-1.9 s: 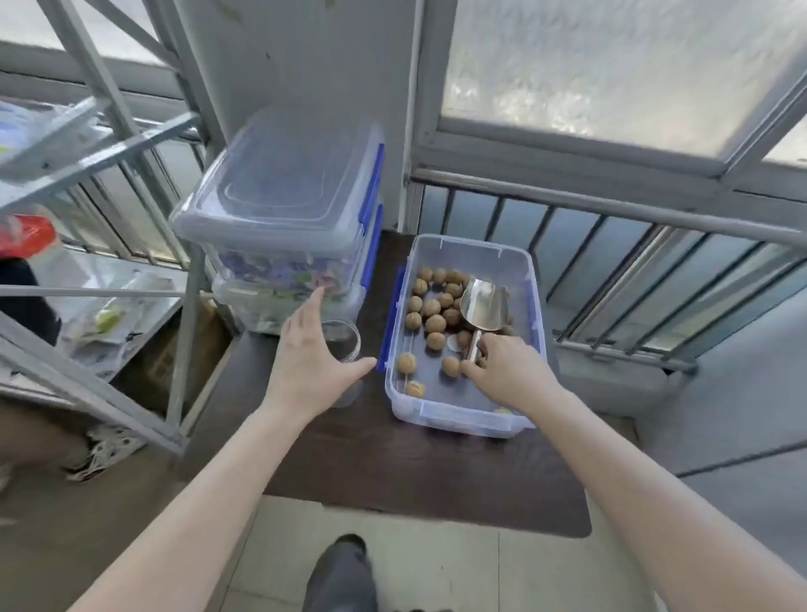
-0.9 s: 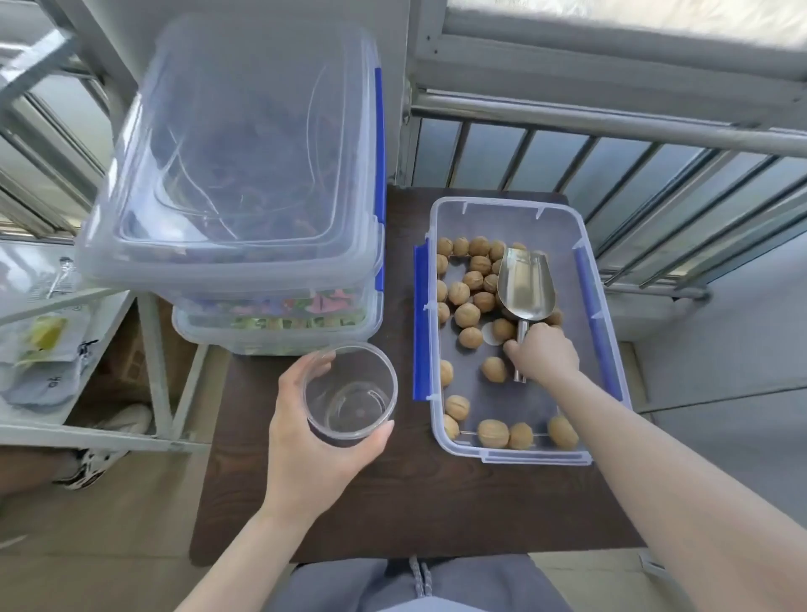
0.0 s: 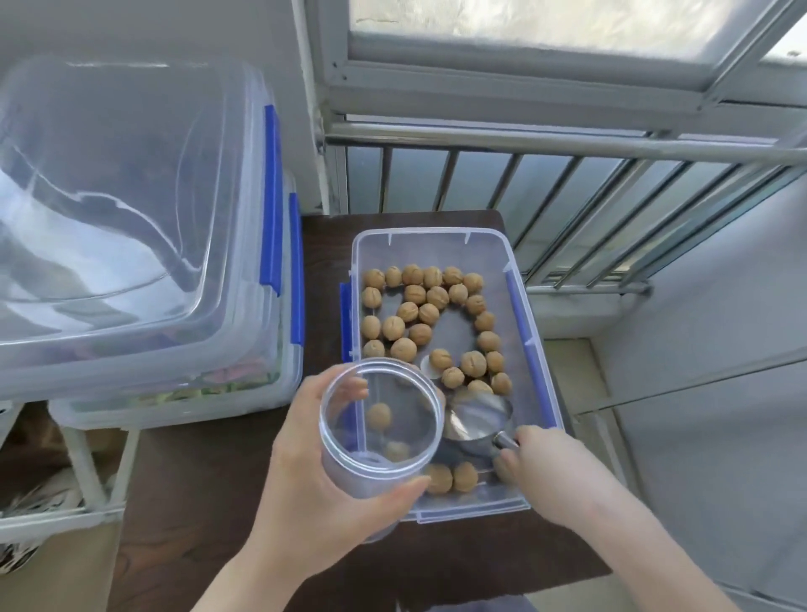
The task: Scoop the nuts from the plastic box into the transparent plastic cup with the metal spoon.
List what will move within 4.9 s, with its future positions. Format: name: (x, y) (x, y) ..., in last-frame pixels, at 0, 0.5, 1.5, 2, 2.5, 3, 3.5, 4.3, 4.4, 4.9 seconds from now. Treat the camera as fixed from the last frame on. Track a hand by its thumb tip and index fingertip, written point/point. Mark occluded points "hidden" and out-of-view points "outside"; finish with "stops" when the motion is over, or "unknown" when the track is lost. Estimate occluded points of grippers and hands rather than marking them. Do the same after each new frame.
transparent plastic cup: (378, 435) (398, 431) (333, 386) (365, 410) (384, 410) (418, 437) (423, 434) (348, 378) (365, 382) (384, 406)
metal scoop: (480, 420) (417, 342) (540, 331) (558, 418) (516, 435) (462, 346) (421, 310) (539, 327) (561, 351) (557, 415)
bunch of walnuts: hidden (398, 311) (507, 330) (456, 372) (396, 420) (418, 445) (420, 437) (419, 418) (419, 416) (419, 404)
left hand: (424, 482)/(375, 364) (449, 466)/(396, 359) (397, 425)/(375, 312) (426, 456)/(422, 350) (440, 458)/(360, 338) (478, 478)/(404, 370) (479, 475)/(420, 370) (405, 407)/(381, 305) (415, 416)/(401, 316) (442, 449)/(428, 346)
right hand: (520, 454)/(531, 462) (433, 389)/(440, 393) (618, 374)/(629, 385) (691, 459)/(655, 427) (547, 439)/(545, 445) (482, 389)/(479, 393) (427, 345)/(433, 353) (598, 373)/(599, 382) (647, 396)/(632, 392) (633, 432)/(657, 414)

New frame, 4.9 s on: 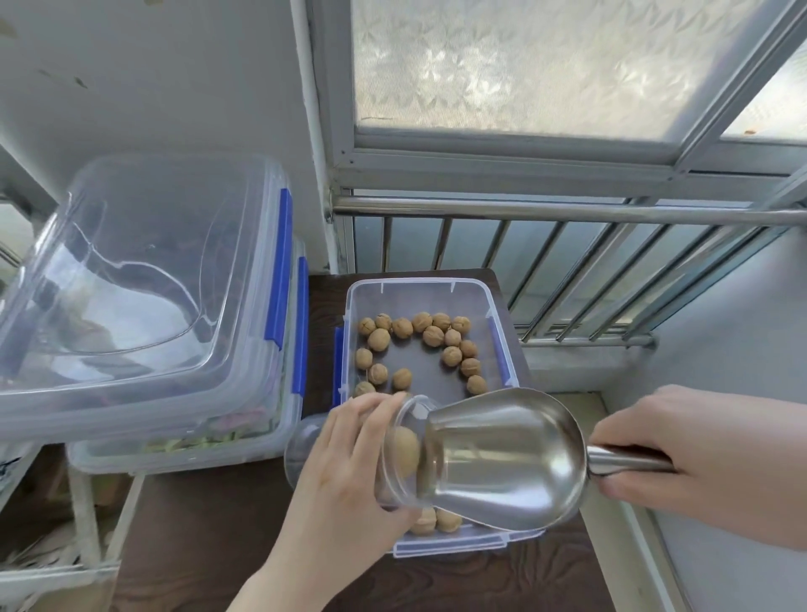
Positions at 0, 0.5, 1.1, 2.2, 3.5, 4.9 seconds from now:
transparent plastic cup: (368, 452) (385, 455) (394, 464) (399, 445) (371, 473) hidden
metal scoop: (517, 459) (558, 450) (475, 431) (457, 354) hidden (393, 358)
bunch of walnuts: (400, 450) (384, 458) (401, 461) (402, 449) (367, 471) hidden
left hand: (422, 496)/(407, 395) (432, 493)/(367, 396) (444, 496)/(377, 414) (455, 486)/(385, 399) (421, 512)/(348, 412) unknown
right hand: (585, 476)/(610, 460) (648, 536)/(675, 516) (492, 445)/(491, 450) (453, 397)/(452, 409) unknown

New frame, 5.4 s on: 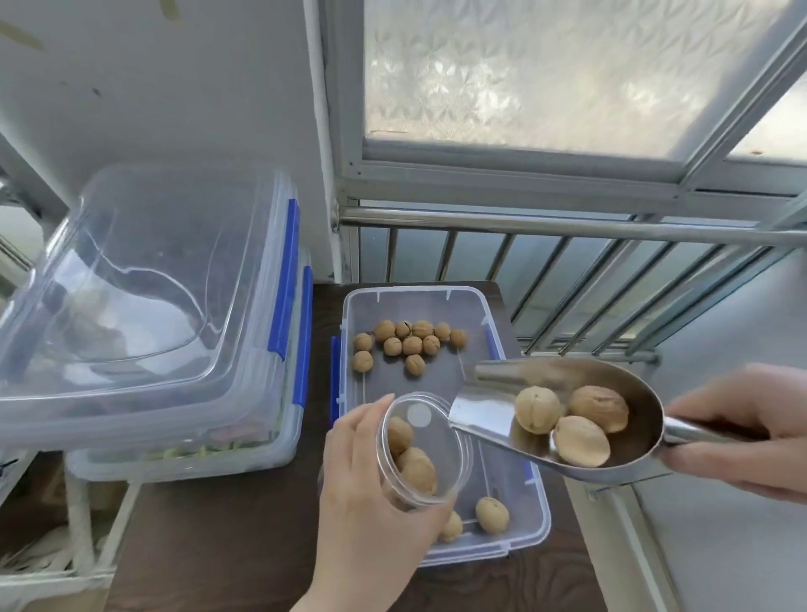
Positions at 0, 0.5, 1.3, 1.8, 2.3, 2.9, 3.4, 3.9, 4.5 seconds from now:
transparent plastic cup: (414, 457) (401, 465) (382, 478) (384, 476) (414, 443) hidden hidden hidden (410, 485)
metal scoop: (570, 419) (493, 401) (437, 389) (406, 362) (522, 376) hidden hidden hidden (536, 479)
bunch of walnuts: (409, 461) (399, 467) (383, 477) (384, 475) (411, 442) hidden hidden hidden (408, 474)

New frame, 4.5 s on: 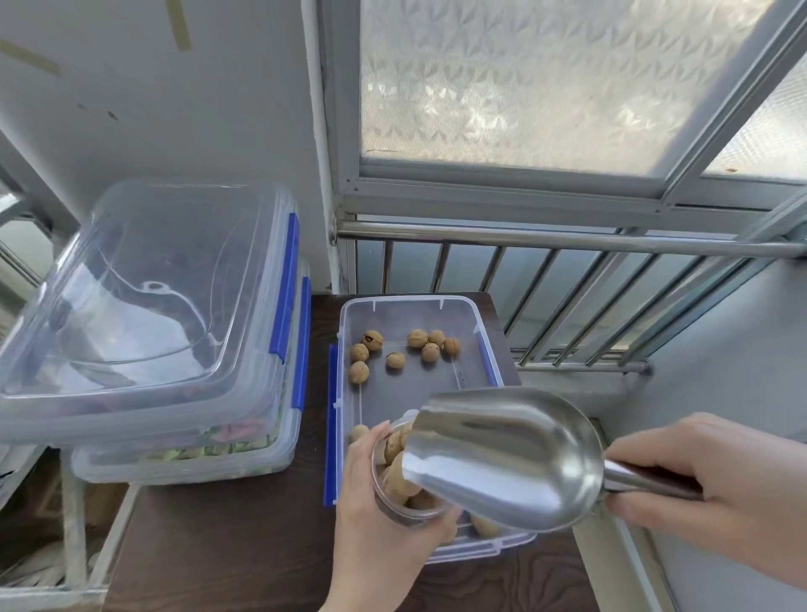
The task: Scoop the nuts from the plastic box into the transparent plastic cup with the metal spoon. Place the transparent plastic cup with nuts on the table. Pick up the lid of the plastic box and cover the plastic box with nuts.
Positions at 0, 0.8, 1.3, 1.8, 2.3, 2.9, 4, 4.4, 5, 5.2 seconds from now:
transparent plastic cup: (403, 480) (384, 457) (404, 463) (256, 488) (261, 509) stops
metal scoop: (514, 459) (467, 390) (468, 397) (436, 396) (424, 407) (419, 415) stops
clear plastic box lid: (151, 307) (151, 307) (151, 307) (151, 307) (151, 307) (151, 307) (215, 265) (448, 403) (428, 421) (426, 423)
bunch of walnuts: (401, 469) (383, 452) (404, 455) (255, 480) (260, 504) stops
left hand: (460, 509)/(391, 419) (432, 508)/(366, 408) (454, 515)/(388, 410) (335, 526)/(242, 441) (321, 532)/(243, 477) (279, 543)/(187, 478) (92, 361)/(24, 300) unknown
right hand: (621, 524)/(609, 486) (476, 429)/(497, 463) (476, 436)/(488, 470) (443, 431)/(444, 455) (424, 443)/(437, 450) (387, 383)/(414, 378) (328, 320)/(374, 258) (525, 456)/(538, 414) (495, 465)/(509, 418) (495, 463)/(508, 425)

